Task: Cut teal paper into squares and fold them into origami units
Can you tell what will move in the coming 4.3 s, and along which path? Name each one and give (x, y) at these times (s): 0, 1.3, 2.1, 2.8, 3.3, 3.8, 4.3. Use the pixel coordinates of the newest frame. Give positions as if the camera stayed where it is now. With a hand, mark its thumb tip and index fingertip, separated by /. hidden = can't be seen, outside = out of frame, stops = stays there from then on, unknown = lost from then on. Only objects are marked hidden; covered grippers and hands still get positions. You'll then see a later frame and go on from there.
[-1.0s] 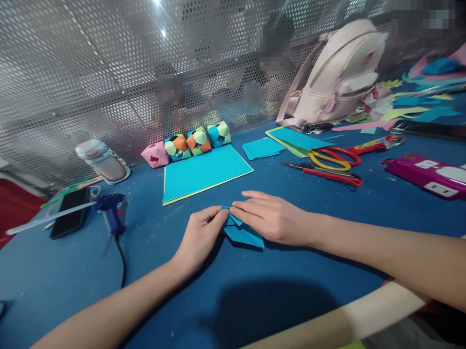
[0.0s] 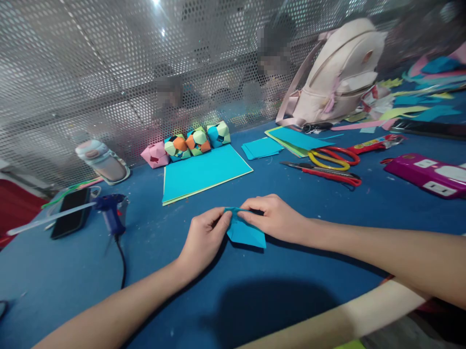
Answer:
folded teal paper origami unit: (245, 228) (240, 227) (241, 209) (234, 208) (227, 208) (232, 216) (230, 219)
left hand: (232, 213)/(239, 218) (228, 208)/(234, 209) (231, 211)/(221, 217) (228, 214)/(220, 209) (229, 210)/(224, 205) (237, 212)/(230, 214) (235, 213)/(229, 217)
right hand: (238, 213)/(239, 221) (236, 214)/(245, 222) (239, 213)/(231, 198) (236, 204)/(234, 190) (237, 211)/(238, 208) (234, 208)/(235, 205) (236, 207)/(224, 206)

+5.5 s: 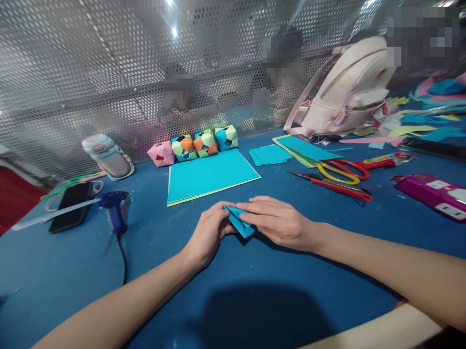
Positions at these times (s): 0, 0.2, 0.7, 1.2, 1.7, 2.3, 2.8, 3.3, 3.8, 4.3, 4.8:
folded teal paper origami unit: (240, 221) (242, 221) (241, 222) (247, 221) (248, 222) (247, 223) (249, 227) stops
left hand: (233, 211)/(239, 208) (235, 209)/(241, 209) (238, 208)/(244, 209) (239, 213)/(238, 211) (240, 212)/(247, 211) (240, 211)/(247, 209) (242, 213)/(247, 212) (239, 211)/(247, 212) (242, 213)/(248, 215) (238, 211)/(246, 207) (241, 212)/(247, 215)
right hand: (255, 224)/(237, 220) (257, 222)/(238, 217) (255, 225)/(241, 220) (252, 214)/(246, 212) (252, 215)/(249, 214) (255, 216)/(243, 210) (256, 219)/(241, 212) (254, 217)/(246, 216) (252, 219)/(248, 218) (252, 217)/(248, 216) (252, 220)/(240, 214)

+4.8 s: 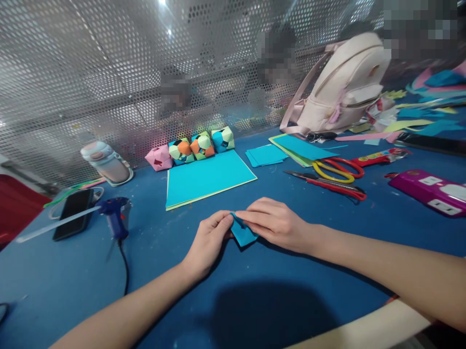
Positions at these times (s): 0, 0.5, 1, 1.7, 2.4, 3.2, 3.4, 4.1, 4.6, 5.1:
folded teal paper origami unit: (242, 231) (244, 234) (243, 232) (252, 235) (245, 219) (239, 223) (239, 225) (238, 220) (239, 223) (240, 224)
left hand: (237, 215)/(243, 218) (237, 215)/(244, 218) (235, 216)/(239, 217) (247, 225)/(238, 230) (241, 220)/(229, 228) (243, 224)/(233, 212) (245, 225)/(239, 213) (243, 223)/(234, 207) (232, 214)/(238, 206) (231, 215)/(238, 211)
right hand: (247, 223)/(236, 217) (248, 224)/(235, 219) (246, 222)/(236, 213) (246, 217)/(243, 220) (246, 209)/(246, 214) (244, 214)/(238, 219) stops

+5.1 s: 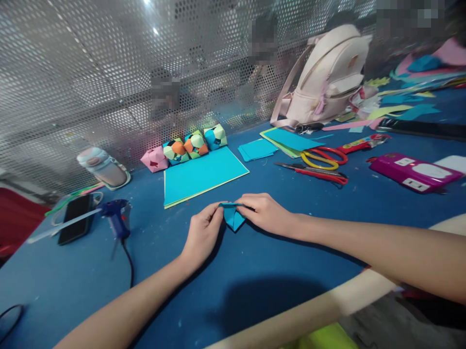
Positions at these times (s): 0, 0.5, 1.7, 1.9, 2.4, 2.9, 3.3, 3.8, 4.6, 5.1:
folded teal paper origami unit: (233, 215) (231, 217) (233, 214) (233, 215) (234, 218) (236, 219) (236, 220) (238, 221) (238, 225) (239, 226)
left hand: (224, 207)/(231, 204) (221, 207)/(228, 212) (231, 207)/(231, 222) (231, 207)/(237, 214) (231, 208)/(237, 205) (229, 210)/(237, 209) (230, 210)/(238, 208) (232, 211)/(239, 211) (227, 207)/(227, 227) (232, 210)/(233, 226)
right hand: (236, 207)/(231, 212) (232, 211)/(227, 212) (236, 201)/(223, 199) (233, 201)/(222, 205) (231, 204)/(222, 208) (232, 205)/(228, 207) (231, 209)/(228, 208) (232, 209)/(230, 209) (234, 208)/(234, 212) (234, 210)/(235, 215)

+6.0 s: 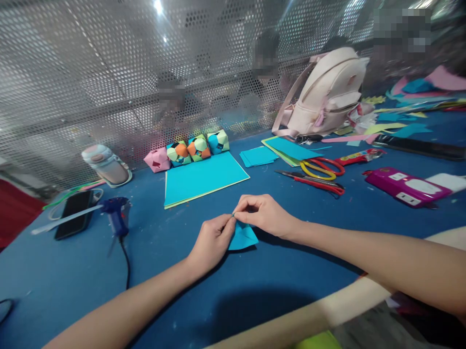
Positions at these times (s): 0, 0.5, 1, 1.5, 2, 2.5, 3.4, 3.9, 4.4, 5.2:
folded teal paper origami unit: (242, 235) (240, 230) (246, 237) (237, 222) (235, 215) (234, 217) (234, 215) (233, 218) (230, 219) (230, 215)
left hand: (237, 218)/(238, 233) (235, 216)/(230, 232) (239, 221)/(239, 234) (229, 213)/(230, 222) (228, 213)/(222, 222) (226, 222)/(234, 211) (230, 212)/(230, 215) (230, 217)/(230, 215) (229, 212)/(233, 219) (227, 209)/(227, 215)
right hand: (235, 216)/(236, 219) (235, 209)/(233, 217) (235, 218)/(238, 223) (238, 214)/(239, 219) (235, 220)/(244, 222) (237, 222)/(236, 218) (234, 217)/(229, 209) (239, 216)/(241, 220) (234, 212)/(240, 219) (236, 209)/(239, 214)

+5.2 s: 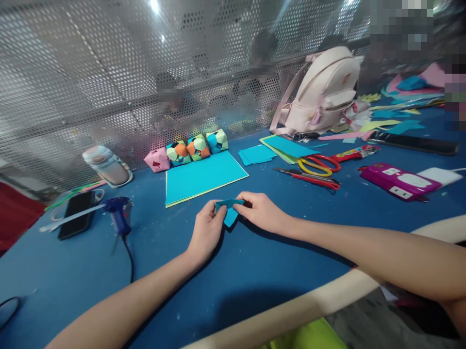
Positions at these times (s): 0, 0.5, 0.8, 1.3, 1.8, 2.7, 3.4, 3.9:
left hand: (227, 206)/(227, 212) (226, 206)/(224, 210) (226, 206)/(223, 210) (229, 204)/(231, 204) (227, 205)/(234, 208) (231, 210)/(234, 217) (228, 205)/(233, 202) (227, 206)/(234, 203)

